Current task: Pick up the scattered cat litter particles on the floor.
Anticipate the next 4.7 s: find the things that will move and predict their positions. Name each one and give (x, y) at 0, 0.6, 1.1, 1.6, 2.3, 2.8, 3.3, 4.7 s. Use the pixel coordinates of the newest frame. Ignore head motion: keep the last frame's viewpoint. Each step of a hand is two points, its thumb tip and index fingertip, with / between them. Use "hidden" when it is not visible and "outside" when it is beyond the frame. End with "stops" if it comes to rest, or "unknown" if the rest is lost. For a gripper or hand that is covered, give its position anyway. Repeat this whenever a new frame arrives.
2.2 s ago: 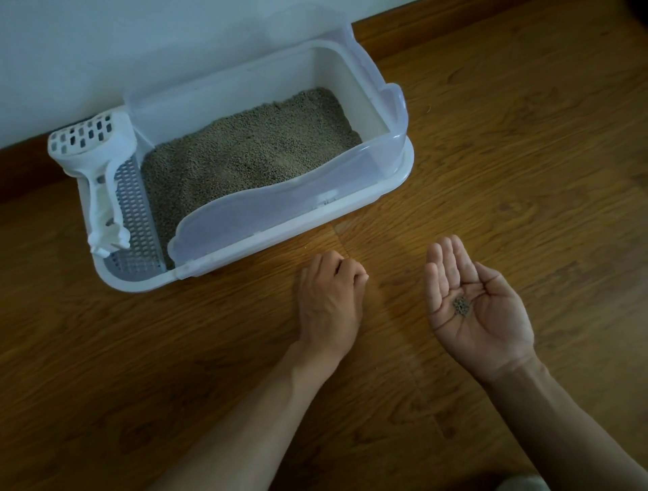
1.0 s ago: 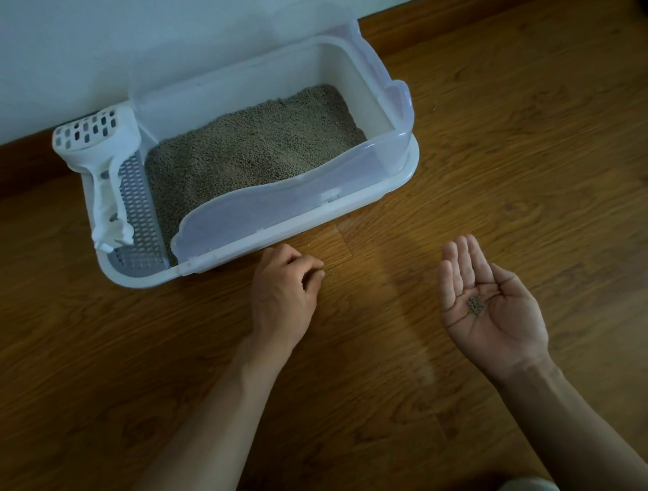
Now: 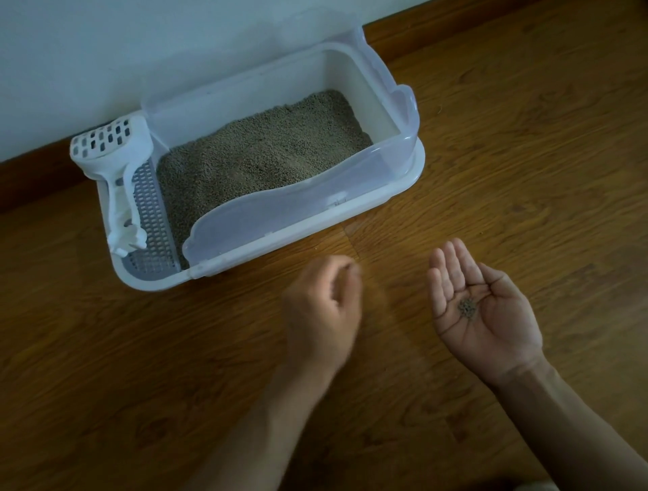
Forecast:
left hand: (353, 265)/(353, 262) (313, 255)/(313, 253) (406, 278)/(404, 291) (336, 273)/(334, 267) (327, 263)/(324, 267) (475, 299)/(465, 300) (339, 272)/(332, 264) (466, 309)/(458, 303)
right hand: (476, 270)/(458, 246) (481, 269)/(463, 247) (463, 277)/(435, 253) (471, 272)/(448, 251) (476, 268)/(458, 247) (440, 284)/(401, 278) (471, 270)/(446, 248) (462, 285)/(420, 265)

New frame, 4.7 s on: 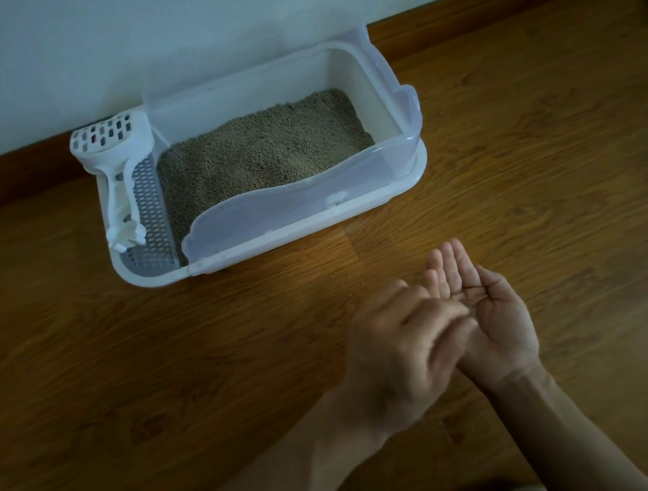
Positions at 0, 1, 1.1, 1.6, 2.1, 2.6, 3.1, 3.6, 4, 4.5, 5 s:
small pile of gray cat litter granules: hidden hidden (471, 308) (481, 310) (484, 310) (483, 314) (483, 315) (482, 312) (480, 309) (484, 316) (481, 317)
left hand: (466, 310)/(457, 305) (481, 307)/(464, 304) (459, 305)/(450, 305) (351, 297)/(345, 289) (319, 272)/(317, 275) (327, 268)/(326, 276) (332, 269)/(331, 274) (465, 298)/(466, 286) (348, 278)/(345, 274) (342, 279)/(339, 284) (331, 270)/(328, 278)
right hand: (462, 286)/(419, 266) (459, 283)/(420, 263) (468, 287)/(428, 264) (490, 266)/(472, 241) (492, 267)/(475, 243) (489, 272)/(474, 248) (492, 273)/(475, 248) (443, 274)/(416, 258) (490, 271)/(474, 246) (491, 272)/(475, 251) (487, 274)/(467, 251)

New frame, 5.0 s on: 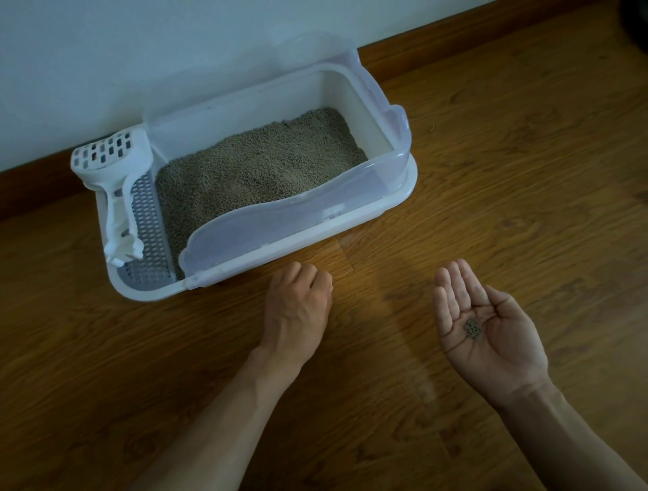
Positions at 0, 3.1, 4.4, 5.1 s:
small pile of gray cat litter granules: (473, 328) hidden (544, 288) (515, 291)

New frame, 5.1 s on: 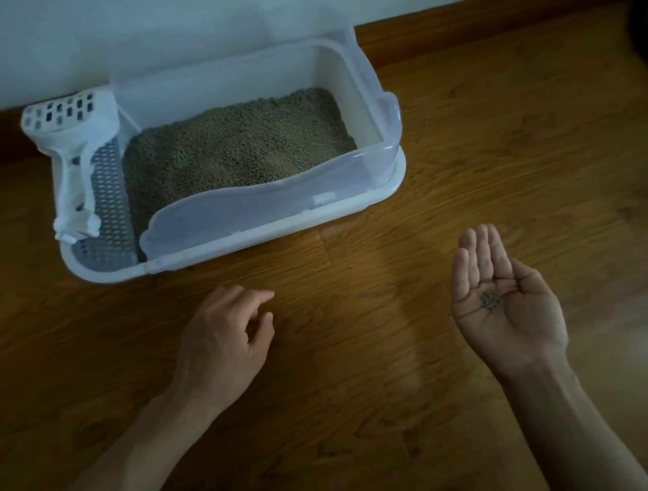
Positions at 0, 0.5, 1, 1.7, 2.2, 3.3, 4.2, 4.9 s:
small pile of gray cat litter granules: (490, 301) (484, 328) (484, 354) (473, 353) hidden (422, 329) (469, 308) (386, 336)
left hand: (272, 320)/(275, 295) (328, 386)/(329, 369) (346, 386)/(347, 383) (328, 326)/(318, 330) (462, 358)/(429, 357) (429, 331)/(418, 326) (243, 259)/(239, 268) (249, 337)/(247, 325)
right hand: (499, 257)/(484, 227) (492, 282)/(473, 253) (492, 303)/(469, 277) (478, 299)/(451, 279) (422, 295)/(384, 275) (432, 270)/(389, 248) (475, 254)/(446, 228) (390, 285)/(356, 266)

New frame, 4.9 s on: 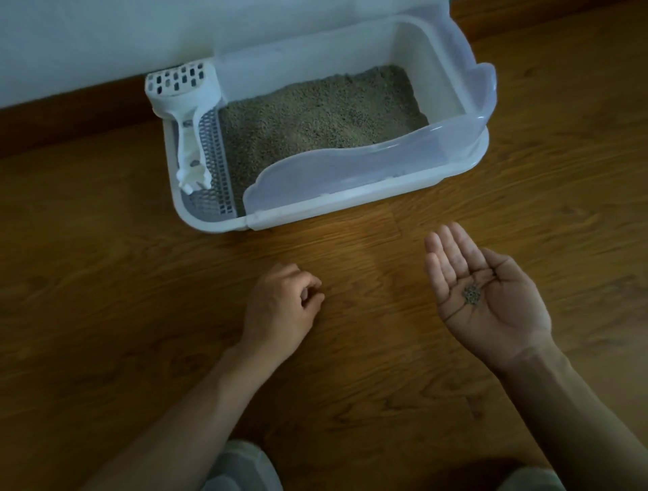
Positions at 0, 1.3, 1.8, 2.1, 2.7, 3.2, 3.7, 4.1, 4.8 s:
small pile of gray cat litter granules: (472, 295) (441, 291) (449, 292) (446, 295) (420, 313) (436, 312) (453, 278) (475, 286) (506, 221)
left hand: (325, 294)/(324, 284) (367, 214)/(370, 228) (408, 233)/(408, 223) (269, 233)/(274, 230) (307, 316)/(304, 307) (312, 286)/(309, 293) (455, 249)/(442, 257) (489, 259)/(477, 267) (435, 172)/(406, 209)
right hand: (476, 249)/(448, 226) (441, 242)/(404, 224) (451, 244)/(409, 223) (455, 244)/(423, 224) (425, 265)/(389, 243) (442, 261)/(407, 240) (459, 225)/(419, 202) (479, 237)/(439, 207) (518, 173)/(498, 139)

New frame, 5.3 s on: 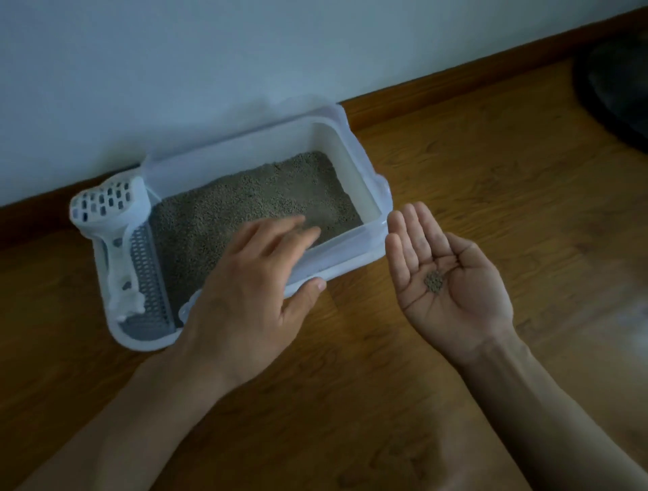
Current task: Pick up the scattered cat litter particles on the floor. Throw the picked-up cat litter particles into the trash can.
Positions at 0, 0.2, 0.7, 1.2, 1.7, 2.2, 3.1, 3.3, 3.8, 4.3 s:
small pile of gray cat litter granules: (434, 282) (637, 176) hidden hidden hidden hidden hidden hidden hidden hidden
left hand: (322, 276)/(313, 230) (369, 165)/(342, 109) unknown
right hand: (439, 234)/(409, 209) (622, 89)/outside unknown

